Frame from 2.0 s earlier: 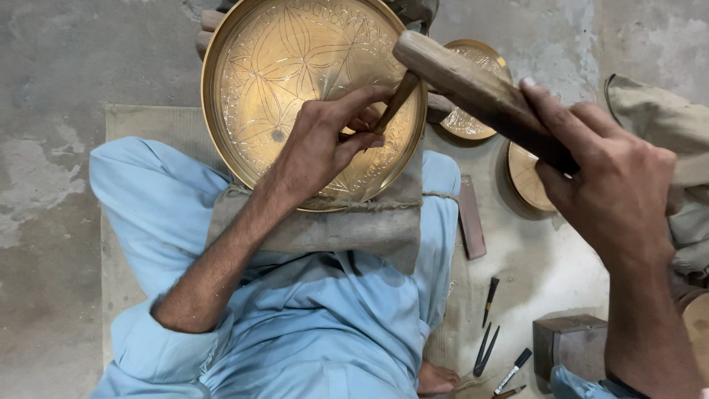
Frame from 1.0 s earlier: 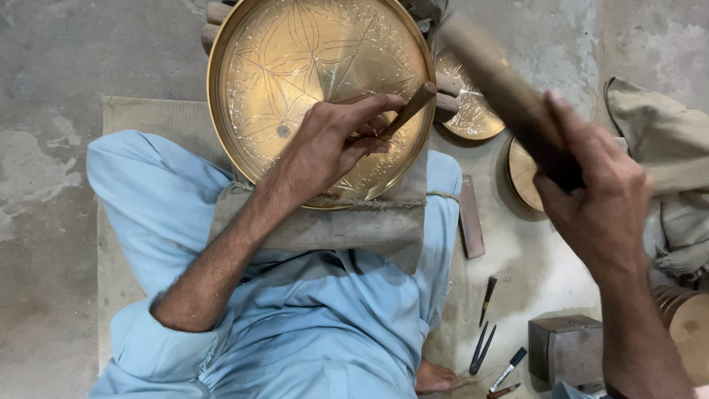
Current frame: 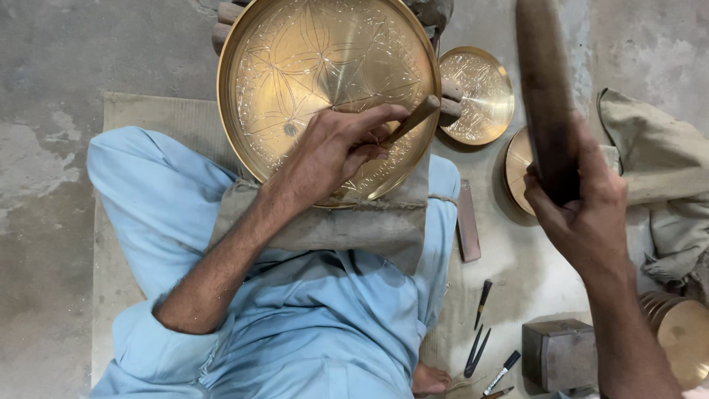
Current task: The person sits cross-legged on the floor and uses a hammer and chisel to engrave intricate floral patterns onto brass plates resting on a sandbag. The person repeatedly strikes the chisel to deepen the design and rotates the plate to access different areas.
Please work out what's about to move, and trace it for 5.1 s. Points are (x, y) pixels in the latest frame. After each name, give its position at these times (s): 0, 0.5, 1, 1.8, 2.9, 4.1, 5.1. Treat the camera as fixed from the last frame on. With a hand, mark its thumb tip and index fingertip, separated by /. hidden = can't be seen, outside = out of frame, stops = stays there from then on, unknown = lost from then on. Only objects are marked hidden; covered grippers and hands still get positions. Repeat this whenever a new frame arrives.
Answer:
wooden mallet stick: (548, 100) (526, 102) (508, 115) (506, 117) (519, 77) (610, 172) (533, 150)
engraving chisel: (410, 122) (404, 118) (390, 112) (401, 95) (393, 99) (451, 154) (437, 121)
left hand: (386, 154)/(404, 107) (383, 152)/(397, 108) (374, 150)/(384, 105) (392, 131)/(399, 82) (388, 135)/(388, 86) (420, 159)/(458, 141) (406, 144)/(431, 104)
right hand: (529, 190)/(550, 115) (527, 180)/(531, 106) (530, 173)/(527, 98) (544, 176)/(542, 111) (575, 143)/(564, 59) (532, 217)/(575, 189) (543, 190)/(574, 140)

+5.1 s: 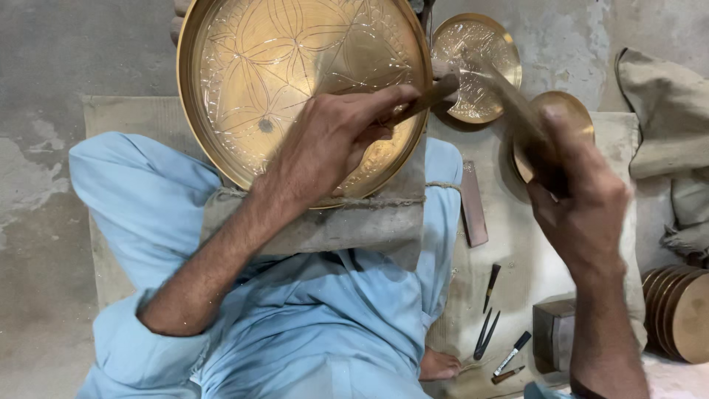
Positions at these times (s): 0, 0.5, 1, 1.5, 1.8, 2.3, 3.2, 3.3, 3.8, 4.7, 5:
wooden mallet stick: (526, 127) (518, 46) (464, 40) (519, 70) (587, 94) (503, 184) (541, 125) (540, 121) (443, 31) (564, 66) (494, 96)
engraving chisel: (419, 104) (354, 91) (354, 89) (385, 93) (411, 108) (430, 145) (339, 90) (337, 97) (336, 102) (388, 99) (398, 109)
left hand: (388, 131)/(410, 87) (369, 123)/(346, 77) (371, 125)/(351, 78) (379, 130)/(382, 79) (386, 140)/(406, 89) (398, 151)/(434, 126) (360, 128)/(334, 77) (358, 126)/(330, 82) (359, 131)/(326, 86) (371, 134)/(378, 81) (376, 138)/(393, 84)
right hand: (538, 169)/(569, 114) (578, 113)/(597, 24) (546, 89)/outside (547, 126)/(565, 51) (542, 170)/(570, 118) (504, 217)/(539, 190) (508, 192)/(545, 142) (522, 175)/(565, 119) (531, 84)/(488, 7) (547, 129)/(550, 72) (554, 140)/(559, 97)

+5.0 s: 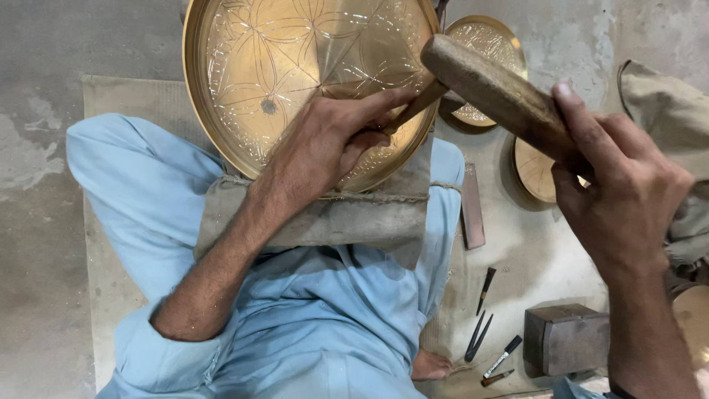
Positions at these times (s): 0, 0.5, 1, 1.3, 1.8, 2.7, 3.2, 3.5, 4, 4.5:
wooden mallet stick: (507, 102) (503, 93) (504, 70) (509, 85) (561, 66) (484, 32) (490, 52) (510, 77) (565, 79) (594, 75)
engraving chisel: (412, 109) (403, 102) (385, 96) (379, 93) (387, 98) (343, 101) (364, 95) (400, 104) stops
left hand: (386, 136)/(410, 82) (381, 135)/(398, 82) (374, 136)/(380, 81) (372, 133)/(372, 78) (371, 135)/(378, 78) (364, 132)/(338, 91) (371, 126)/(357, 76) (376, 136)/(393, 81) (376, 135)/(400, 84) (373, 136)/(391, 82)
right hand: (562, 151)/(575, 108) (560, 143)/(569, 78) (559, 126)/(567, 56) (560, 138)/(552, 61) (570, 151)/(578, 54) (536, 82)/outside (566, 116)/(564, 13) (558, 137)/(570, 73) (558, 144)/(597, 83) (555, 148)/(593, 83)

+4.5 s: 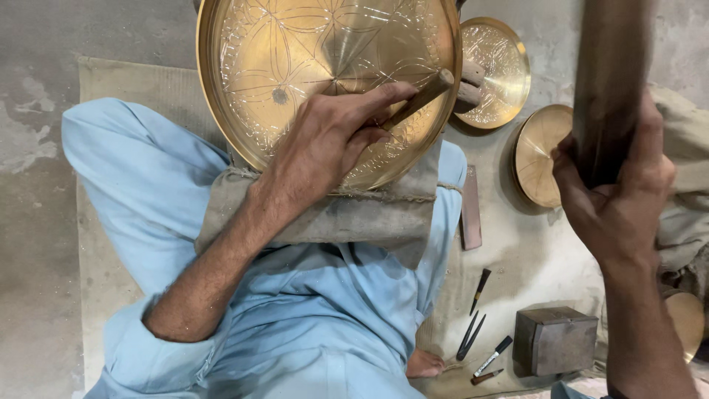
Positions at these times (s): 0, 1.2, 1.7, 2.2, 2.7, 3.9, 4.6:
wooden mallet stick: (609, 83) (572, 78) (564, 45) (424, 67) (434, 70) (448, 47) (504, 109)
engraving chisel: (415, 102) (403, 101) (360, 101) (340, 117) (344, 114) (358, 103) (413, 114)
left hand: (384, 134)/(406, 80) (378, 135)/(394, 84) (367, 136)/(353, 87) (360, 135)/(330, 101) (364, 135)/(335, 100) (373, 136)/(354, 92) (383, 147)/(402, 100)
right hand: (565, 154)/(609, 91) (573, 153)/(575, 80) (562, 115)/(555, 18) (541, 77)/(492, 4) (531, 77)/outside (562, 90)/outside (563, 163)/(579, 98)

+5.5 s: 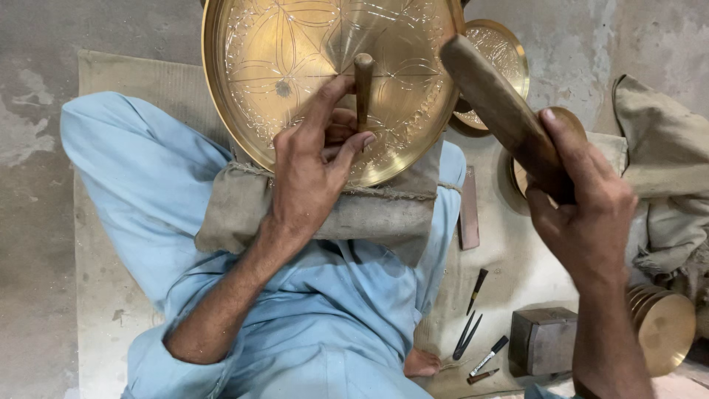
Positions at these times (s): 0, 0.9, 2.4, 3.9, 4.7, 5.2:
wooden mallet stick: (507, 116) (493, 100) (532, 106) (550, 54) (586, 195) (583, 117)
engraving chisel: (362, 95) (402, 114) (398, 119) (345, 115) (381, 85) (429, 100)
left hand: (373, 136)/(356, 76) (377, 146)/(394, 90) (373, 149)/(392, 94) (362, 148)/(336, 96) (381, 125)/(382, 57) (400, 130)/(431, 78)
right hand: (536, 181)/(552, 117) (560, 139)/(570, 80) (537, 159)/(565, 113) (559, 119)/(551, 21) (449, 210)/(494, 184) (520, 185)/(558, 147)

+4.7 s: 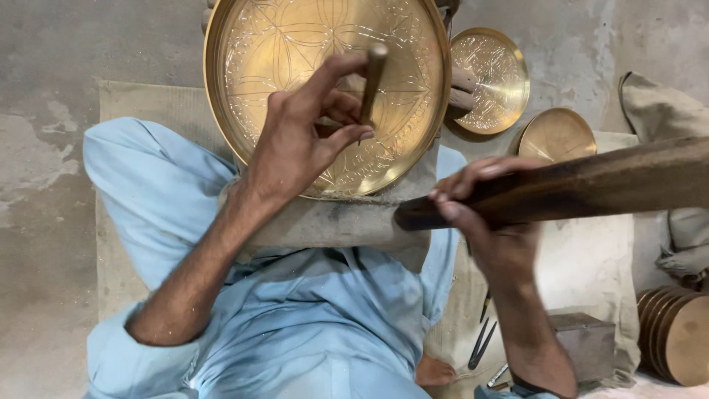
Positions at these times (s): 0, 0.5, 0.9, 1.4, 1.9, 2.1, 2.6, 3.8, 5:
wooden mallet stick: (576, 186) (576, 111) (577, 109) (555, 139) (594, 111) (569, 120) (582, 129) (517, 168) (524, 93)
engraving chisel: (370, 89) (417, 101) (418, 102) (423, 105) (421, 109) (418, 110) (421, 127) (424, 132) (394, 100)
left hand: (372, 127)/(368, 62) (392, 131)/(417, 79) (391, 134)/(420, 79) (389, 138)/(426, 84) (390, 138)/(422, 88) (387, 139)/(419, 88) (385, 149)/(422, 105) (389, 149)/(428, 115) (372, 129)/(385, 78)
right hand: (441, 207)/(484, 179) (518, 183)/(554, 142) (548, 180)/(594, 131) (535, 179)/(567, 131) (543, 178)/(593, 136) (546, 177)/(591, 134) (537, 184)/(586, 143) (523, 216)/(548, 169) (554, 154)/(583, 95)

